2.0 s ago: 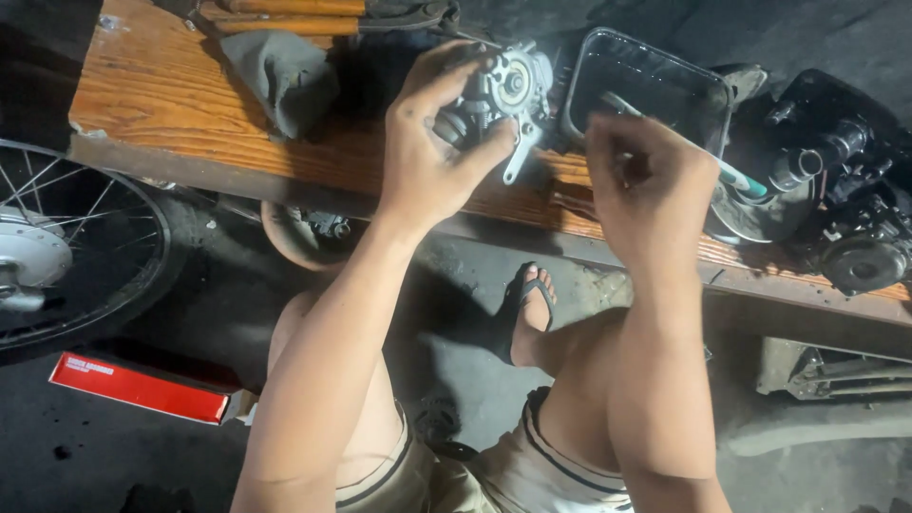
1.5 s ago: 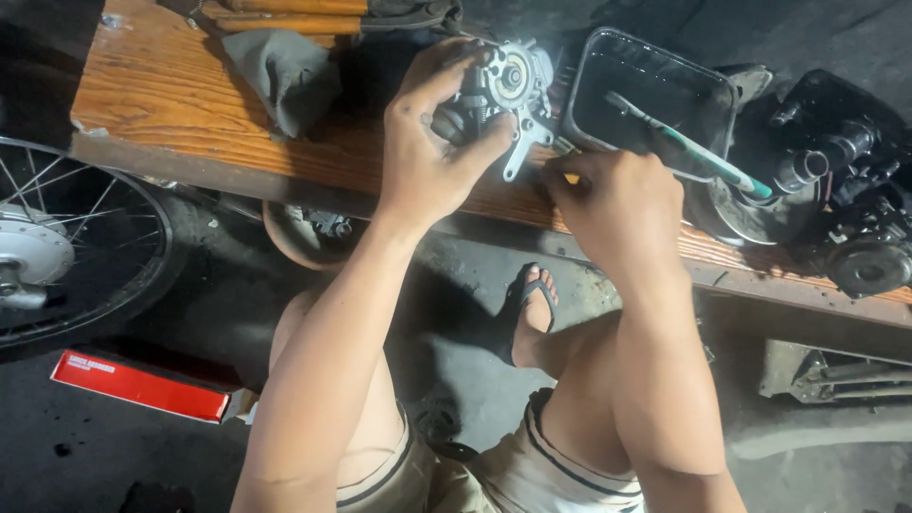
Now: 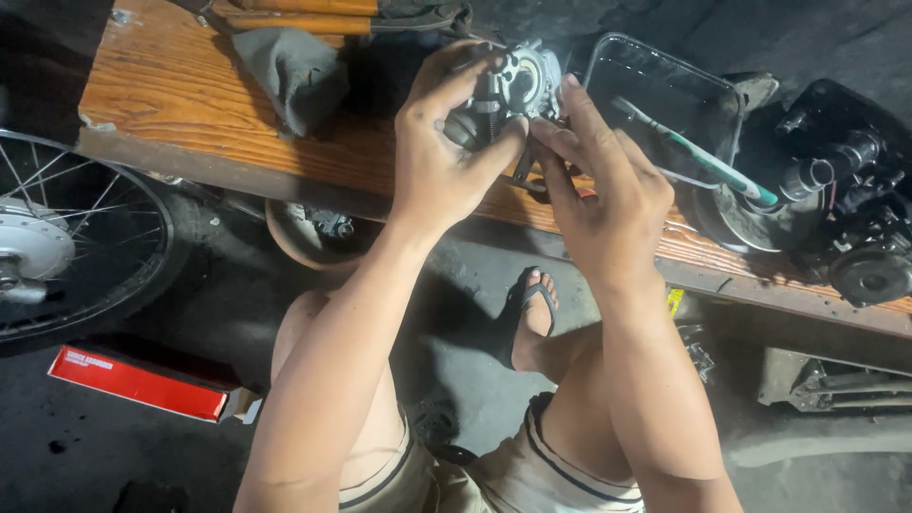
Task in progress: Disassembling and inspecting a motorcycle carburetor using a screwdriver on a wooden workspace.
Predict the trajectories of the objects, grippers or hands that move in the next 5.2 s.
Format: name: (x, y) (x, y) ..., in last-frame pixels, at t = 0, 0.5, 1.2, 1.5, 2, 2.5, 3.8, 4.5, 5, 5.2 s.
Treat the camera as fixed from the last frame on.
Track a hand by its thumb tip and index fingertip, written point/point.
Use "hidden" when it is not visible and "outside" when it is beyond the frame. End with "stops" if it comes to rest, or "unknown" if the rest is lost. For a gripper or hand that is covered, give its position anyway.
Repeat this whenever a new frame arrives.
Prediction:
screwdriver with stars-and-stripes handle: (581, 197) (581, 197) (581, 197) (581, 197) (581, 197) (581, 197) (614, 219) (648, 213) (646, 212) (642, 218)
left hand: (517, 133)/(507, 61) (520, 135)/(509, 64) (522, 134)/(508, 69) (523, 137)/(510, 64) (524, 138)/(511, 66) (525, 139)/(516, 65) (526, 140)/(516, 66) (528, 144)/(527, 80) (528, 147)/(532, 82) (528, 152)/(535, 86)
right hand: (547, 149)/(576, 83) (540, 153)/(536, 135) (530, 150)/(538, 137) (529, 152)/(540, 142) (534, 153)/(538, 141) (536, 157)/(533, 141) (608, 234)/(608, 204) (639, 239)/(660, 199) (635, 240)/(655, 195) (642, 258)/(670, 207)

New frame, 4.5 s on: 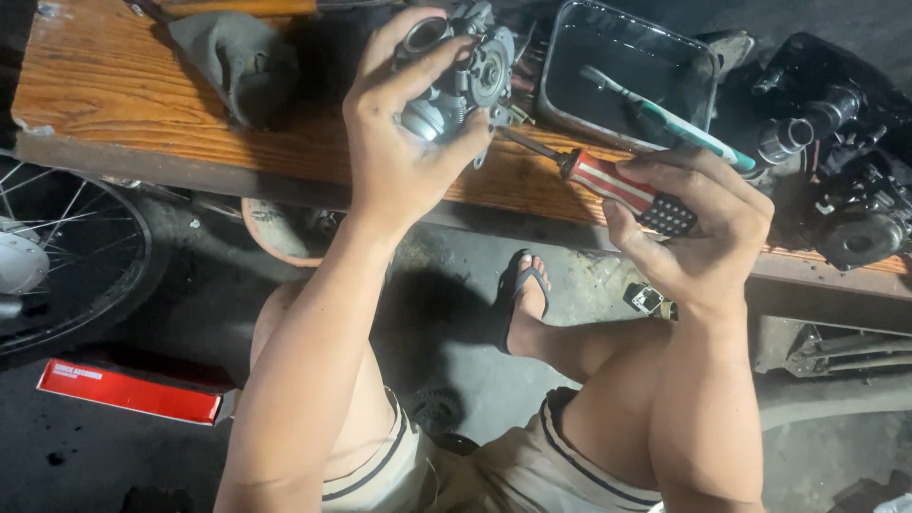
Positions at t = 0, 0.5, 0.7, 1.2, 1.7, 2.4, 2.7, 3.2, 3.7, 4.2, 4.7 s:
silver metal carburetor: (457, 77) (459, 79) (461, 79) (466, 80) (459, 76) (454, 72) (453, 72) (464, 80) (474, 78) (475, 78) (482, 83)
screwdriver with stars-and-stripes handle: (613, 182) (611, 182) (607, 189) (610, 182) (612, 180) (621, 162) (618, 162) (618, 173) (611, 186) (618, 189) (623, 188)
left hand: (485, 117)/(475, 46) (487, 121)/(480, 49) (486, 126)/(484, 53) (488, 131)/(492, 61) (485, 122)/(473, 45) (481, 115)/(470, 35) (482, 113)/(461, 34) (490, 125)/(488, 55) (493, 138)/(506, 63) (491, 131)/(497, 52) (499, 134)/(513, 63)
right hand: (609, 212)/(628, 167) (605, 213)/(624, 163) (614, 231)/(638, 175) (669, 197)/(664, 185) (647, 223)/(675, 178) (659, 183)/(750, 90) (678, 186)/(736, 140) (644, 210)/(711, 150) (661, 207)/(672, 181) (656, 234)/(686, 184) (676, 208)/(689, 186)

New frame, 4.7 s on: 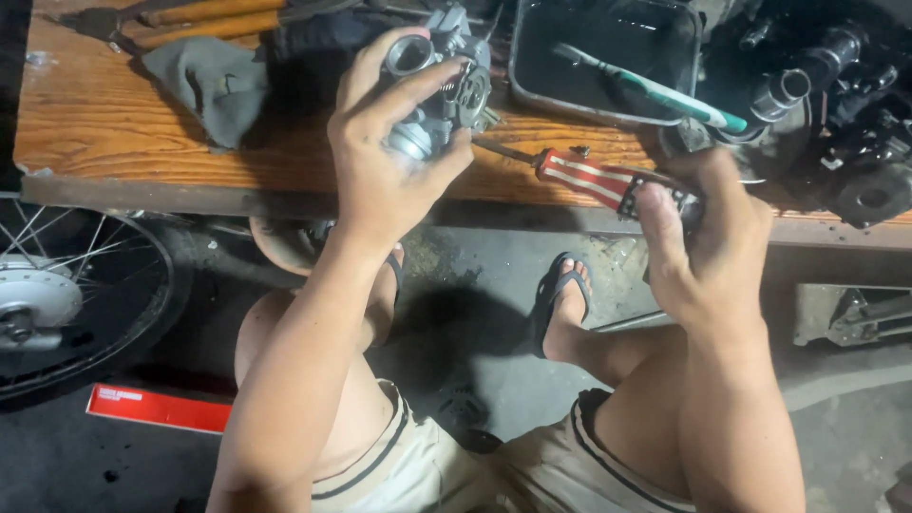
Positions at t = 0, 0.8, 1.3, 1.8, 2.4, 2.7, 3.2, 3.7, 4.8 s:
silver metal carburetor: (436, 88) (446, 90) (427, 77) (417, 75) (415, 77) (408, 72) stops
screwdriver with stars-and-stripes handle: (590, 180) (584, 184) (581, 181) (572, 176) (569, 179) (571, 170) (569, 173) (566, 170) (558, 181)
left hand: (463, 136)/(461, 64) (465, 140)/(440, 44) (450, 128)/(420, 12) (441, 131)/(410, 13) (439, 133)/(409, 18) (436, 124)/(400, 13) (438, 125)/(402, 15) (438, 127)/(403, 13) (437, 119)/(393, 12)
right hand: (652, 195)/(664, 171) (619, 220)/(652, 171) (615, 223)/(655, 175) (633, 205)/(644, 174) (652, 190)/(640, 198) (652, 181)/(637, 186) (621, 220)/(654, 156) (654, 174)/(641, 190) (596, 217)/(626, 195)

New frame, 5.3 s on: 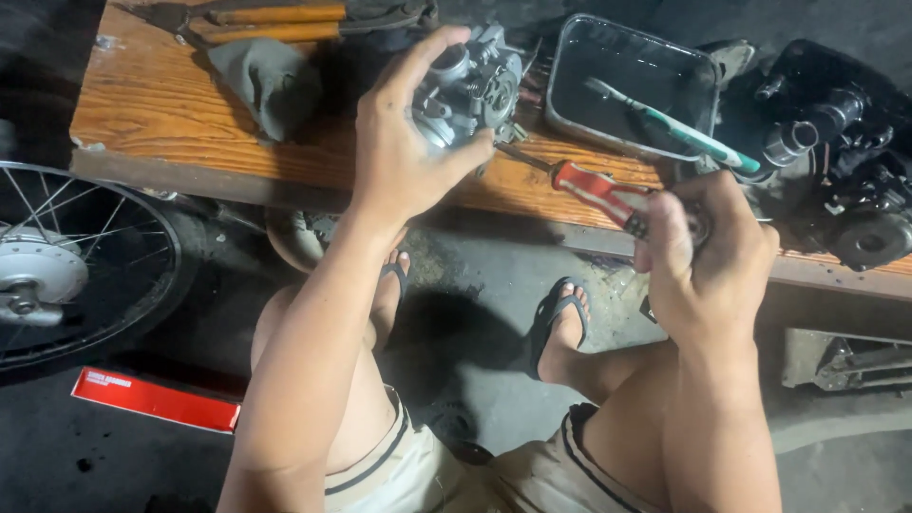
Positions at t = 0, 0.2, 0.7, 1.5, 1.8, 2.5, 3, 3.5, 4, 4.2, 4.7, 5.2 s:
right hand: (662, 201)/(662, 210) (646, 244)/(676, 179) (634, 217)/(683, 194) (632, 234)/(671, 189) (662, 196)/(650, 223) (640, 232)/(677, 185) (687, 192)/(687, 206) (680, 202)/(685, 207) (649, 230)/(690, 190) (679, 205)/(674, 211) (684, 206)/(674, 211) (660, 224)/(680, 182)

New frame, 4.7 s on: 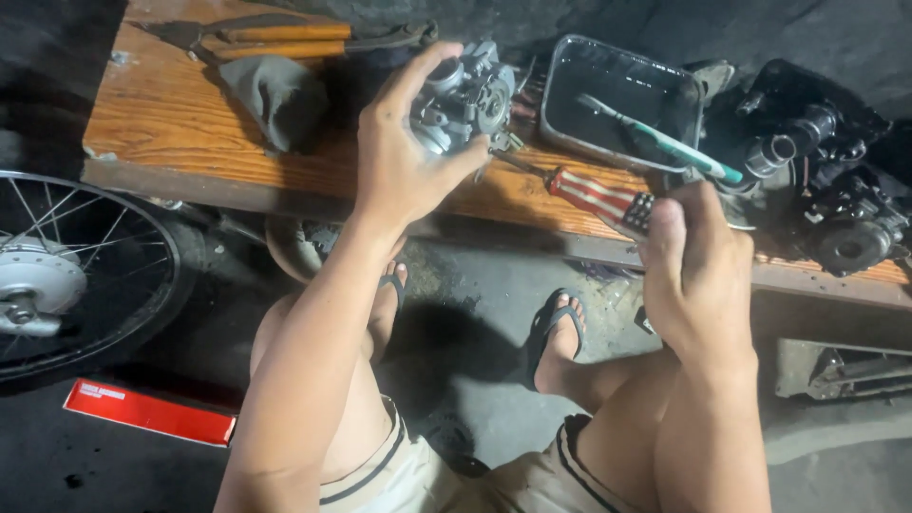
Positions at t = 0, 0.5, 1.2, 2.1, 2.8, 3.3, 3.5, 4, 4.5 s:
silver metal carburetor: (463, 100) (464, 97) (472, 107) (464, 100) (467, 106) (467, 106) (467, 107) (478, 111) (484, 114)
screwdriver with stars-and-stripes handle: (594, 197) (591, 193) (595, 199) (589, 199) (589, 201) (588, 206) (591, 204) (586, 211) (578, 224)
left hand: (481, 143)/(465, 50) (480, 139)/(461, 43) (485, 153)/(474, 61) (482, 144)/(464, 47) (485, 151)/(467, 59) (481, 151)/(465, 60) (481, 153)/(467, 60) (492, 157)/(481, 72) (492, 158)/(490, 76)
right hand: (668, 209)/(659, 214) (647, 226)/(664, 187) (634, 210)/(661, 199) (655, 204)/(638, 210) (638, 215)/(652, 210) (658, 205)/(649, 196) (615, 242)/(659, 202) (610, 249)/(635, 209) (626, 228)/(603, 238)

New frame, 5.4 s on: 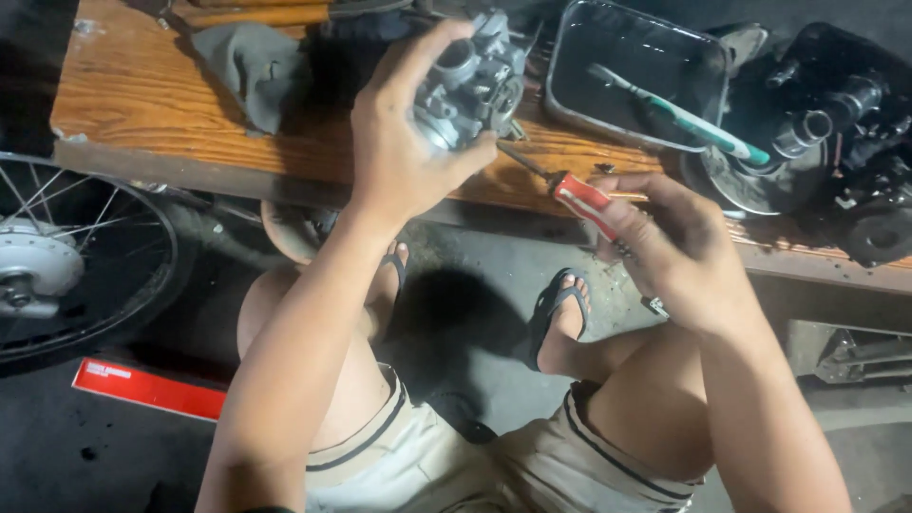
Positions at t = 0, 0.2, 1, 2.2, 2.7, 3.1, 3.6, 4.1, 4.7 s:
silver metal carburetor: (472, 83) (468, 83) (469, 89) (464, 95) (464, 89) (466, 100) (476, 113) (464, 114) (470, 103)
screwdriver with stars-and-stripes handle: (587, 201) (584, 198) (593, 207) (540, 168) (540, 168) (540, 168) (540, 168) (540, 168) hidden
left hand: (483, 138)/(467, 33) (483, 138)/(467, 34) (487, 145)/(468, 37) (458, 95)/(462, 56) (468, 89)/(464, 50) (474, 117)/(459, 51) (441, 96)/(459, 62) (476, 131)/(440, 59) (487, 174)/(449, 37)
right hand: (612, 206)/(598, 194) (591, 216)/(594, 168) (611, 208)/(593, 208) (482, 149)/(487, 95) (536, 133)/(493, 83) (517, 104)/(503, 58) (535, 85)/(520, 48) (537, 118)/(527, 70) (503, 146)/(522, 115)

